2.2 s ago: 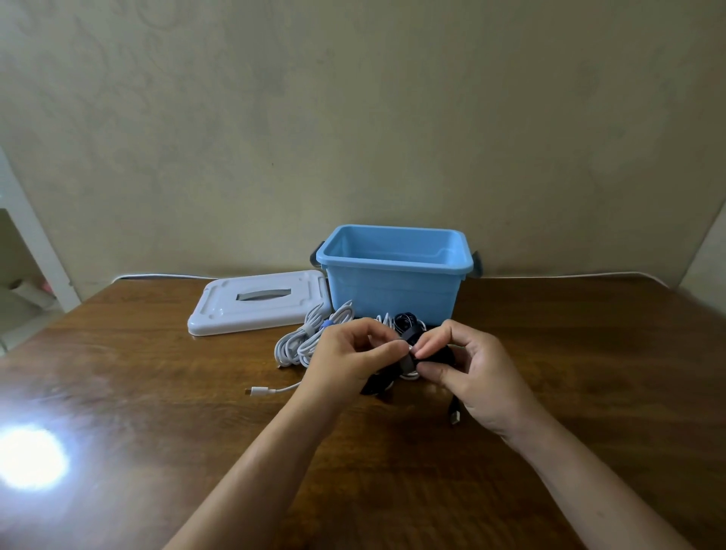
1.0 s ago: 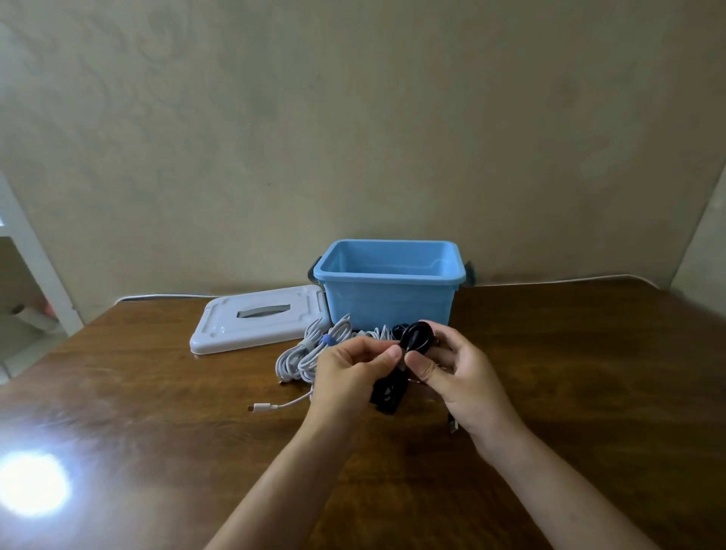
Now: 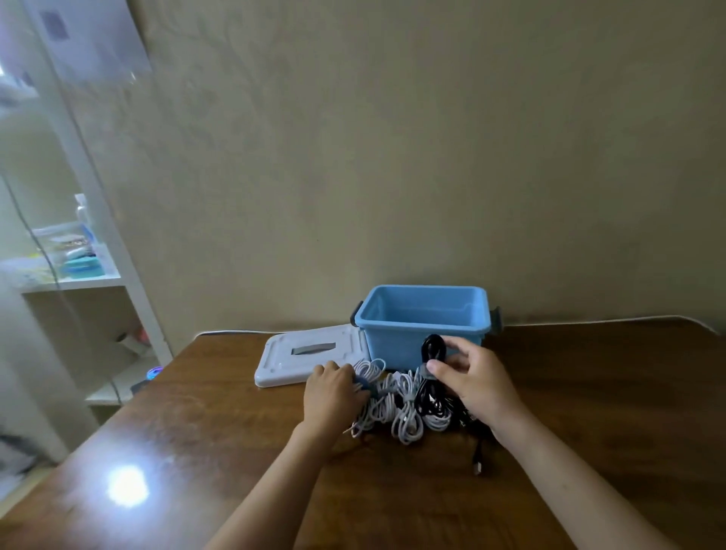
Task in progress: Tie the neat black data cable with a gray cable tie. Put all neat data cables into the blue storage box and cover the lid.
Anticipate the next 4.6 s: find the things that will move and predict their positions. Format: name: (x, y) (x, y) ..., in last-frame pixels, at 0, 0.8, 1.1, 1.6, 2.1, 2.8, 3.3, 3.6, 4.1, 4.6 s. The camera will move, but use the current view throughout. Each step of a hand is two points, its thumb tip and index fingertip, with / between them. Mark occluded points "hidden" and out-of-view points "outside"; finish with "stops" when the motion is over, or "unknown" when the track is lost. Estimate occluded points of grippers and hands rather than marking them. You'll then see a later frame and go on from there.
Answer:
black cable with gray tie: (432, 372) (451, 303) (436, 324) hidden hidden hidden hidden hidden hidden hidden
white cable with blue tie: (362, 383) (405, 291) (413, 324) hidden hidden hidden hidden hidden hidden hidden
white cable with gray tie: (347, 385) (347, 385) (347, 385) (348, 383) (335, 349) (407, 324) (396, 318) stops
black cable with green tie: (479, 429) (479, 429) (479, 429) (479, 429) (484, 383) (445, 316) stops
white cable with black tie: hidden (464, 390) (464, 390) (464, 390) (464, 390) (464, 390) (464, 390) (464, 390) (469, 389) (433, 341)
left hand: (366, 382)/(355, 376) (407, 295)/(407, 292) (399, 312)/(397, 321) (352, 388)/(341, 378) (335, 350)/(337, 346) (402, 312)/(392, 323) (379, 326)/(376, 322) (370, 391)/(356, 386) (365, 406)/(365, 387) (372, 392)/(360, 363)
right hand: (428, 363)/(431, 339) (446, 295)/(441, 278) (444, 304)/(434, 297) (462, 373)/(472, 360) (468, 390)/(455, 358) (450, 312)/(439, 307) (432, 310)/(423, 308) (457, 379)/(453, 368) (472, 389)/(462, 376) (444, 343)/(427, 328)

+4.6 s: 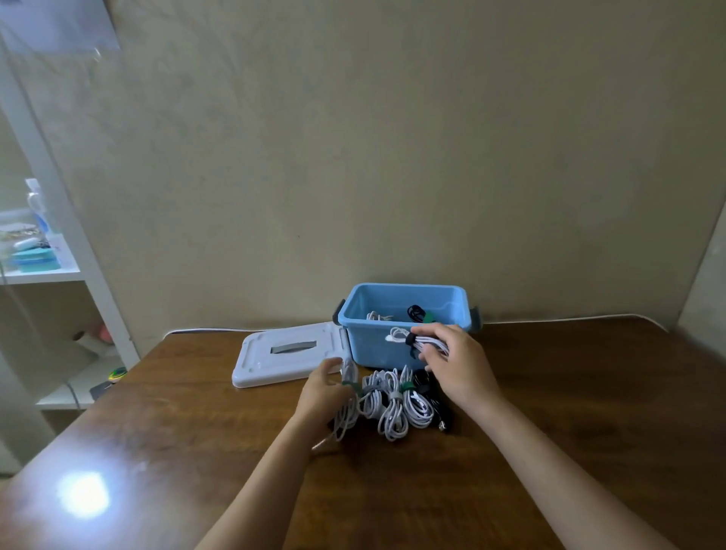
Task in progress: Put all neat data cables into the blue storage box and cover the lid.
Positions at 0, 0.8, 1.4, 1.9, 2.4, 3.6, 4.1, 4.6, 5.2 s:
white cable with green tie and loose plug: (351, 389) (396, 301) (406, 314) (428, 315) (428, 315) (428, 315) (428, 315) hidden hidden
white cable with black tie: (420, 341) (425, 324) hidden hidden hidden hidden hidden hidden hidden
white cable with gray tie: (372, 394) (372, 394) (372, 394) (372, 394) (361, 343) (379, 313) (379, 313) hidden hidden
black coiled cable: (432, 395) (432, 395) (432, 395) (432, 395) (431, 352) (418, 310) (418, 310) hidden hidden
white cable with light gray tie: (394, 403) (394, 403) (394, 403) (394, 403) (394, 403) (392, 404) (389, 382) (389, 288) (374, 306)
white cable with green tie: (408, 388) (408, 388) (408, 388) (408, 388) (408, 388) (414, 393) (426, 378) (429, 300) (433, 305)
left hand: (356, 391)/(343, 363) (388, 308)/(400, 297) (390, 304)/(401, 303) (373, 357)/(356, 354) (355, 361)/(360, 333) (400, 397)/(387, 367) (384, 390)/(392, 363) (382, 298)/(400, 284) (311, 325)/(313, 318)
right hand: (429, 343)/(412, 328) (439, 289)/(428, 289) (429, 305)/(422, 310) (421, 364)/(428, 356) (434, 352)/(426, 346) (405, 399)/(410, 374) (436, 387)/(421, 357) (434, 297)/(425, 300) (368, 299)/(360, 290)

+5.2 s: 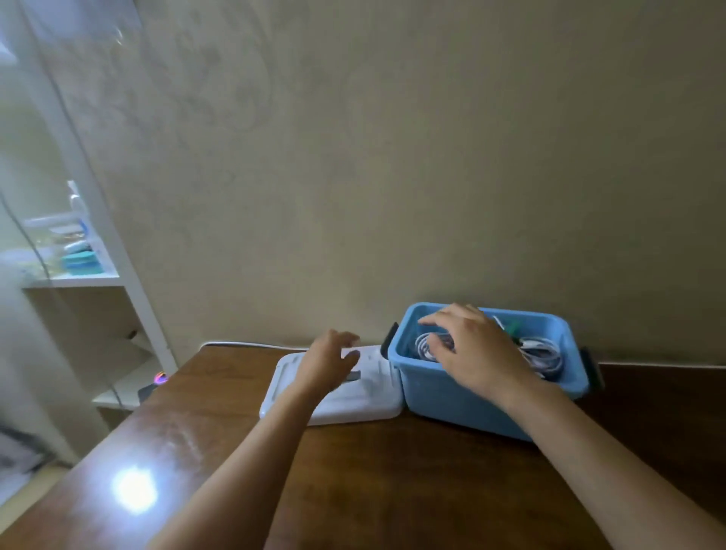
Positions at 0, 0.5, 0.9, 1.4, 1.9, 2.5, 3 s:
white box lid with gray handle: (335, 383) (315, 370) (419, 292) (486, 339) stops
left hand: (356, 353)/(358, 343) (319, 362)/(323, 362) (416, 283)/(424, 277) (491, 329)/(498, 327) (525, 344)/(525, 323) (518, 339)/(519, 324) (420, 331)/(395, 346)
right hand: (430, 333)/(419, 318) (472, 344)/(465, 330) (562, 340)/(549, 322) (589, 343)/(609, 333) (561, 350)/(577, 321) (564, 346)/(565, 319) (446, 331)/(456, 305)

